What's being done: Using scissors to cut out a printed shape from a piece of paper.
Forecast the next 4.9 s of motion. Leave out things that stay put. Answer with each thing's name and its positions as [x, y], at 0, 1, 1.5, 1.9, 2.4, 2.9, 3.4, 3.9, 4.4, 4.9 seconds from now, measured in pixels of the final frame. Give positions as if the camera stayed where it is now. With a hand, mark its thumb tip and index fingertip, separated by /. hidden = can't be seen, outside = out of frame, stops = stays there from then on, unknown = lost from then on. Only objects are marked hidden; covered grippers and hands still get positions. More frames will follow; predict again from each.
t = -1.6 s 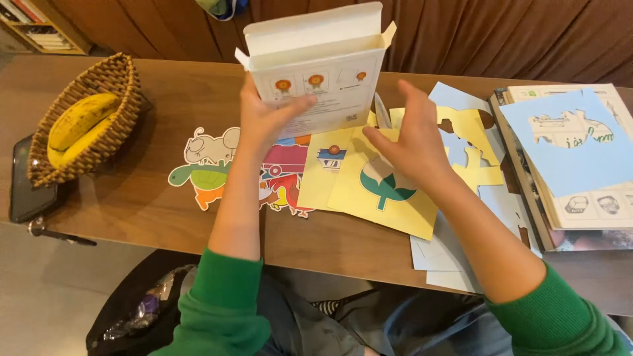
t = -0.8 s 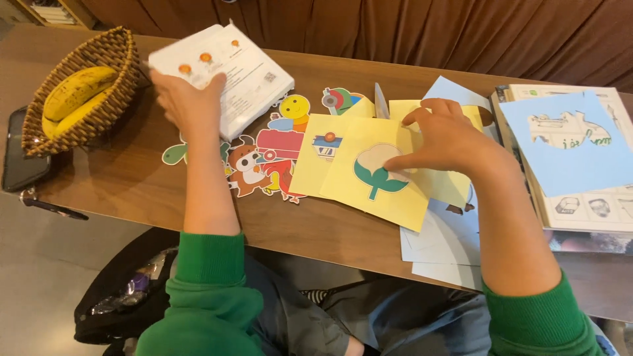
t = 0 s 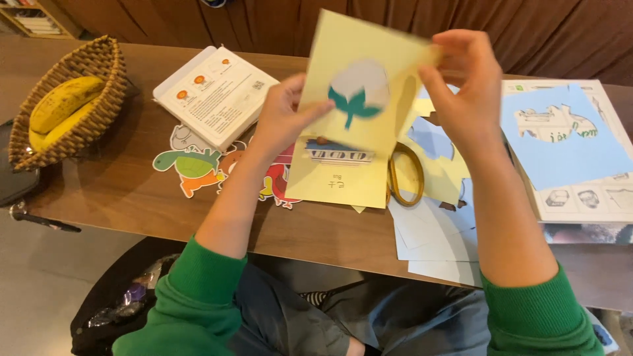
yellow card with cotton flower print: [360, 87] [313, 55] [279, 45] [284, 51] [296, 52] [297, 62] [312, 38] [311, 28] outside outside
gold-handled scissors: [402, 153] [395, 144] [410, 92] [444, 72] [446, 51] [473, 42] [459, 31] [408, 69] [394, 100] [382, 112]
left hand: [331, 104]/[329, 82] [294, 70]/[288, 58] [262, 64]/[252, 52] [266, 67]/[256, 54] [276, 67]/[268, 53] [281, 80]/[274, 62] [288, 68]/[279, 49] [284, 61]/[276, 47] outside outside
right hand: [422, 73]/[434, 47] [411, 140]/[390, 134] [421, 118]/[408, 104] [449, 99]/[443, 81] [472, 67]/[441, 65] [493, 51]/[451, 47] [476, 54]/outside [399, 122]/[383, 69] [402, 142]/[369, 113] [382, 152]/[363, 138]

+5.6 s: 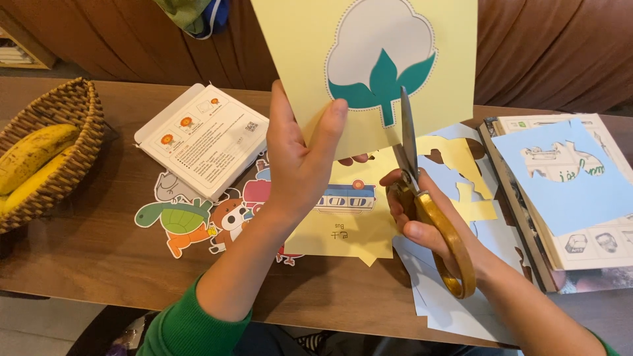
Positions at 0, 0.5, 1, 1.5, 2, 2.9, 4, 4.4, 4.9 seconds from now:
yellow card with cotton flower print: [381, 55] [394, 63] [381, 57] [390, 60] [393, 63] [386, 60] [385, 59] [380, 57] [380, 56]
left hand: [337, 104]/[322, 87] [351, 118]/[329, 94] [340, 113]/[317, 84] [347, 115]/[323, 85] [350, 119]/[329, 90] [348, 114]/[326, 93] stops
right hand: [404, 227]/[383, 185] [412, 231]/[381, 177] [412, 230]/[381, 178] [414, 229]/[382, 176] [410, 225]/[380, 179] [410, 227]/[379, 177] [408, 214]/[381, 179] stops

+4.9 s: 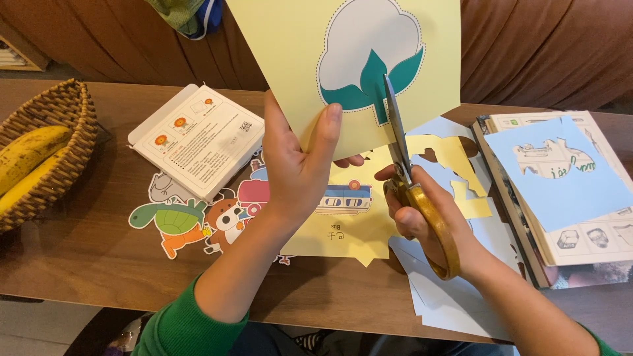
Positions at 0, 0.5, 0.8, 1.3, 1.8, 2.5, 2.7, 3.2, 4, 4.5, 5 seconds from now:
yellow card with cotton flower print: [370, 54] [368, 54] [369, 53] [379, 62] [403, 82] [401, 80] [399, 80] [396, 79] [363, 110] [382, 114] [385, 115]
gold-handled scissors: [408, 179] [407, 179] [407, 179] [410, 179] [420, 181] [421, 179] [422, 179] [424, 178] [425, 179] [453, 186] [455, 188]
left hand: [335, 111]/[312, 89] [335, 111]/[313, 90] [336, 113]/[311, 90] [361, 125]/[320, 94] [380, 141]/[343, 108] [380, 137]/[344, 99] [380, 139]/[343, 97] [351, 120]/[305, 82] [347, 118]/[338, 91] [370, 134]/[375, 119] [376, 133]/[372, 114]
right hand: [401, 212]/[378, 182] [398, 213]/[381, 184] [398, 213]/[381, 186] [413, 212]/[374, 183] [418, 212]/[386, 191] [420, 211]/[384, 191] [421, 210]/[389, 190] [423, 211]/[399, 196] [436, 214]/[429, 231] [433, 228]/[423, 224] [433, 241]/[420, 225]

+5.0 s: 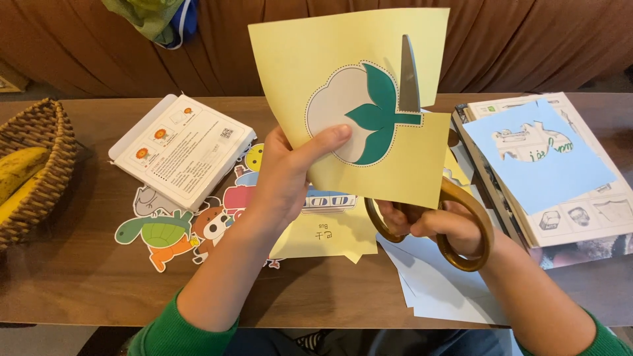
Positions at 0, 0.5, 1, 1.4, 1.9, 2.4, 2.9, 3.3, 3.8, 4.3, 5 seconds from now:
yellow card with cotton flower print: [354, 114] [326, 123] [328, 121] [363, 113] [364, 114] [363, 113] [360, 112] [353, 109] [347, 113] [348, 116] [350, 125]
gold-handled scissors: [430, 180] [400, 175] [402, 173] [422, 161] [420, 161] stops
left hand: [346, 132]/[343, 113] [315, 137]/[311, 111] [317, 135]/[312, 110] [371, 140]/[353, 133] [372, 138]/[354, 129] [369, 137]/[352, 130] [366, 135]/[349, 128] [354, 130]/[336, 131] [344, 141]/[326, 129] [348, 140]/[330, 128] [344, 152]/[329, 134]
right hand: [413, 234]/[400, 219] [419, 229]/[382, 202] [414, 228]/[386, 200] [408, 218]/[384, 198] [405, 214]/[386, 199] [402, 211]/[391, 201] [401, 202]/[397, 199] [403, 205]/[402, 200] [397, 199]/[385, 171] [395, 199]/[387, 173] [406, 186]/[396, 153]

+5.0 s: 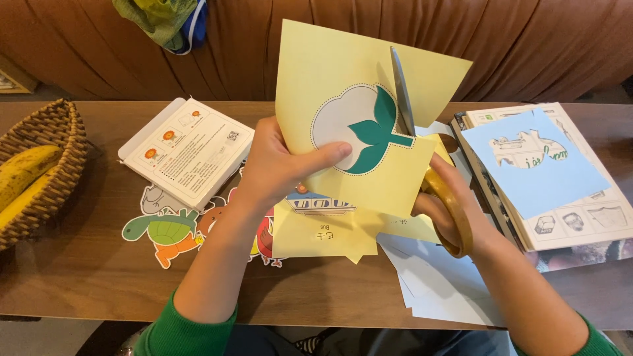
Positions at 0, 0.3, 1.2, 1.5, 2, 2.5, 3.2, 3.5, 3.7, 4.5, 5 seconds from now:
yellow card with cotton flower print: [356, 128] [354, 129] [342, 139] [341, 140] [383, 96] [380, 107] [372, 114] [373, 114] [373, 114] [369, 113] [333, 89]
gold-handled scissors: [420, 160] [419, 161] [413, 162] [412, 162] [439, 147] [428, 159] [423, 161] [423, 161] [424, 161] [420, 159] [399, 166]
left hand: [350, 153]/[335, 136] [349, 157]/[336, 136] [341, 161]/[332, 138] [342, 161]/[331, 139] [298, 101]/[279, 70] [357, 135]/[340, 109] [345, 135]/[332, 113] [347, 134]/[334, 113] [346, 133]/[335, 112] [342, 130]/[329, 112] [308, 102]/[286, 88]
right hand: [407, 188]/[398, 156] [410, 190]/[401, 155] [409, 201]/[402, 162] [409, 200]/[403, 167] [411, 197]/[422, 190] [392, 202]/[394, 187] [401, 204]/[400, 178] [400, 201]/[402, 183] [400, 200]/[400, 186] [395, 195]/[393, 185] [395, 210]/[361, 161]

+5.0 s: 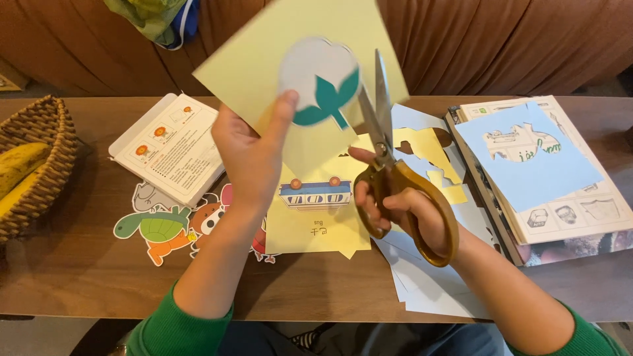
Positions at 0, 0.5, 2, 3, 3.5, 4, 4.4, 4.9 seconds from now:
yellow card with cotton flower print: [318, 82] [335, 101] [344, 112] [323, 114] [299, 129] [291, 144] [289, 156] [287, 168]
gold-handled scissors: [388, 160] [396, 157] [401, 155] [390, 162] [374, 178] [368, 191] [370, 202] [368, 210]
left hand: [293, 95]/[271, 82] [300, 101]/[285, 98] [315, 110]/[299, 104] [295, 109]/[283, 91] [275, 107]/[275, 90] [271, 113]/[270, 111] [274, 122]/[273, 122] [276, 133]/[278, 132]
right hand: [382, 205]/[350, 156] [390, 196]/[360, 151] [388, 184]/[369, 148] [384, 194]/[392, 202] [367, 206]/[347, 185] [367, 217]/[361, 214] [374, 231]/[372, 225] [380, 241]/[357, 215]

